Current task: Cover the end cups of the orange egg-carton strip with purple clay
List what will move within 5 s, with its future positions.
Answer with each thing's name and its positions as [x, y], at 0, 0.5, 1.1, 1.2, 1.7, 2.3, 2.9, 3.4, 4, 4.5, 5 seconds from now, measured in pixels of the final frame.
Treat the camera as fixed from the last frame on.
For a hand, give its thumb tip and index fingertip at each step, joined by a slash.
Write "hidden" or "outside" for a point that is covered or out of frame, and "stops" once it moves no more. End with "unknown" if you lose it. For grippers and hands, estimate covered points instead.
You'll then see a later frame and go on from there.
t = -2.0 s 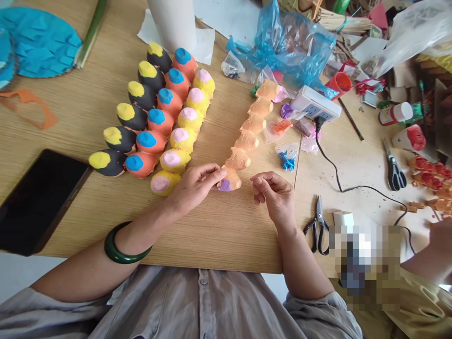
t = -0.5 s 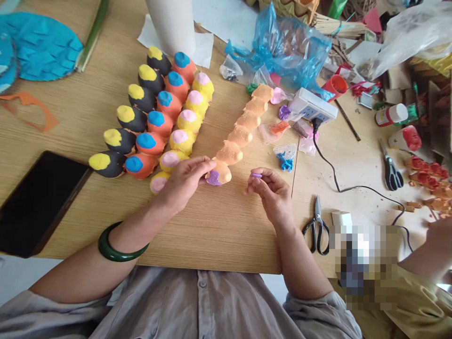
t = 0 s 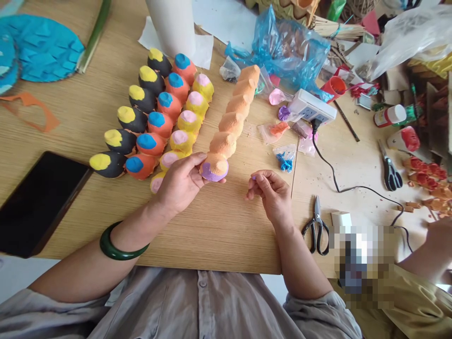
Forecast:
orange egg-carton strip: [234, 119] [217, 95] [214, 79] [210, 71] [223, 88] [238, 124] [238, 124] [239, 126] [239, 127] [240, 129] [245, 137]
small piece of purple clay: [254, 177] [229, 223] hidden hidden hidden hidden [246, 165] [242, 173] [235, 177] stops
left hand: [205, 155]/[206, 161] [194, 143]/[196, 150] [185, 133]/[192, 143] [183, 131]/[191, 142] [193, 135]/[200, 153] [218, 161]/[217, 177] [227, 168]/[224, 180] [225, 167]/[221, 186] [228, 175]/[223, 189] [233, 180]/[229, 189] [237, 178]/[230, 190]
right hand: [256, 175]/[252, 178] [226, 222]/[223, 225] [246, 119]/[243, 127] [231, 134]/[231, 141] [240, 105]/[243, 117] [261, 147]/[261, 146] [249, 164]/[243, 162] [239, 176]/[239, 171] [232, 179]/[230, 176] [229, 183]/[229, 179] [231, 178]/[232, 177]

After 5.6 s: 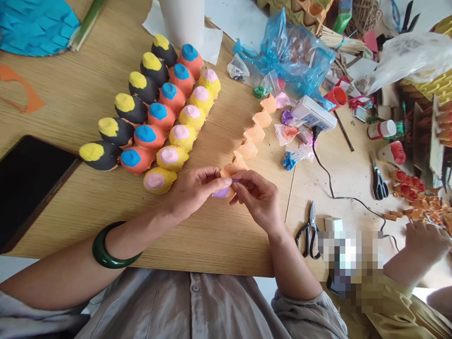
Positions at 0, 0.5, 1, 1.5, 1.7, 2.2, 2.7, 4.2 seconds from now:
orange egg-carton strip: [251, 142] [252, 142] [254, 144] [275, 130] [279, 142] [286, 135] [301, 141] [285, 136]
left hand: [235, 179]/[221, 191] [235, 178]/[221, 189] [233, 170]/[218, 185] [235, 180]/[230, 189] [240, 185]/[232, 197] [244, 189]/[244, 199] [242, 189]/[242, 195] [245, 188]/[232, 199]
right hand: [230, 184]/[228, 182] [232, 183]/[231, 181] [266, 171]/[262, 169] [260, 170]/[242, 174] [246, 174]/[239, 176] [243, 174]/[242, 174] [246, 180]/[244, 180] [236, 180]/[240, 187]

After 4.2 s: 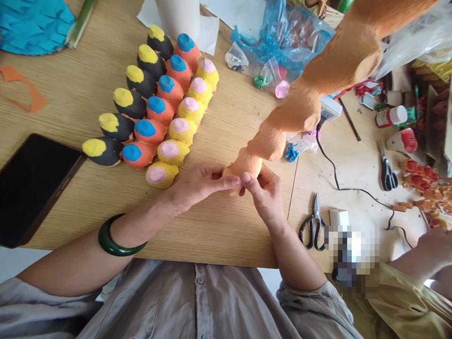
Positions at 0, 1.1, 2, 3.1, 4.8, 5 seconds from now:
left hand: [246, 179]/[234, 191] [247, 184]/[244, 193] [246, 184]/[246, 190] [246, 184]/[232, 191] [244, 184]/[245, 194] [245, 188]/[244, 194]
right hand: [236, 171]/[241, 179] [247, 164]/[243, 176] [260, 155]/[248, 170] [242, 170]/[244, 183] [263, 156]/[251, 178] [265, 154]/[248, 169]

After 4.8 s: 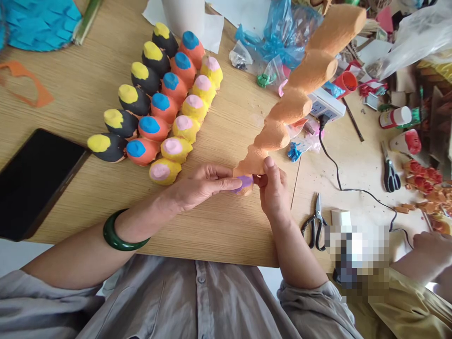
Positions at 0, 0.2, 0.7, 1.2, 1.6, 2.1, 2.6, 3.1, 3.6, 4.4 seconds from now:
left hand: [247, 182]/[247, 192] [248, 186]/[246, 192] [245, 178]/[249, 188] [247, 187]/[253, 187] [245, 194]/[258, 185] [248, 188]/[255, 187] [246, 192]/[255, 187] [246, 190]/[257, 188] [247, 188]/[252, 188] [248, 197]/[251, 188]
right hand: [266, 154]/[254, 176] [268, 152]/[251, 168] [268, 153]/[252, 175] [274, 149]/[254, 166] [277, 146]/[253, 156] [276, 147]/[251, 156] [276, 147]/[252, 153] [277, 147]/[252, 157] [275, 149]/[254, 153] [276, 150]/[253, 160]

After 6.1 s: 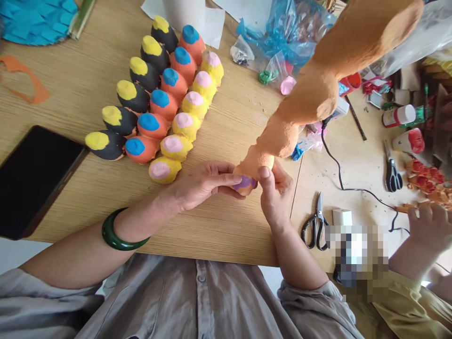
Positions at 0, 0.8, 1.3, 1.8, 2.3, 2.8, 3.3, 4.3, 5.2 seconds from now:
orange egg-carton strip: [295, 115] [286, 120] [291, 117] [251, 82] [257, 78] [261, 88] [263, 95] [286, 111] [271, 105]
small piece of purple clay: hidden hidden hidden hidden hidden [249, 173] [256, 172] [248, 179] [265, 180]
left hand: [248, 176]/[245, 185] [247, 182]/[233, 185] [246, 175]/[248, 180] [230, 152]/[232, 154] [231, 159]/[237, 159] [230, 161]/[230, 166] [231, 163]/[233, 168] [244, 174]/[232, 180] [244, 171]/[240, 177]
right hand: [260, 163]/[255, 181] [235, 174]/[246, 188] [268, 156]/[257, 178] [257, 156]/[255, 153] [255, 153]/[259, 150] [255, 168]/[247, 169] [256, 169]/[254, 167] [243, 184]/[242, 178] [266, 178]/[264, 178]

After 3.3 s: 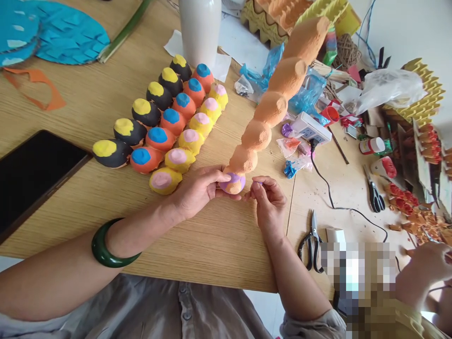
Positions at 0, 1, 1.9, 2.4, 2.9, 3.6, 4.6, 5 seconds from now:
orange egg-carton strip: [264, 121] [283, 135] [271, 128] [272, 127] [281, 137] [256, 146] [270, 149] [270, 150]
small piece of purple clay: [254, 186] [247, 192] [264, 194] hidden hidden hidden hidden hidden
left hand: [233, 176]/[234, 182] [245, 187]/[232, 193] [245, 185]/[240, 191] [245, 183]/[236, 191] [246, 199]/[245, 200] [243, 211]/[239, 210] [243, 204]/[251, 201] [246, 214]/[252, 198]
right hand: [255, 183]/[252, 182] [243, 197]/[242, 191] [265, 192]/[263, 192] [257, 185]/[256, 182] [255, 192]/[248, 192] [247, 195]/[246, 200] [246, 195]/[248, 208] [246, 196]/[247, 209]

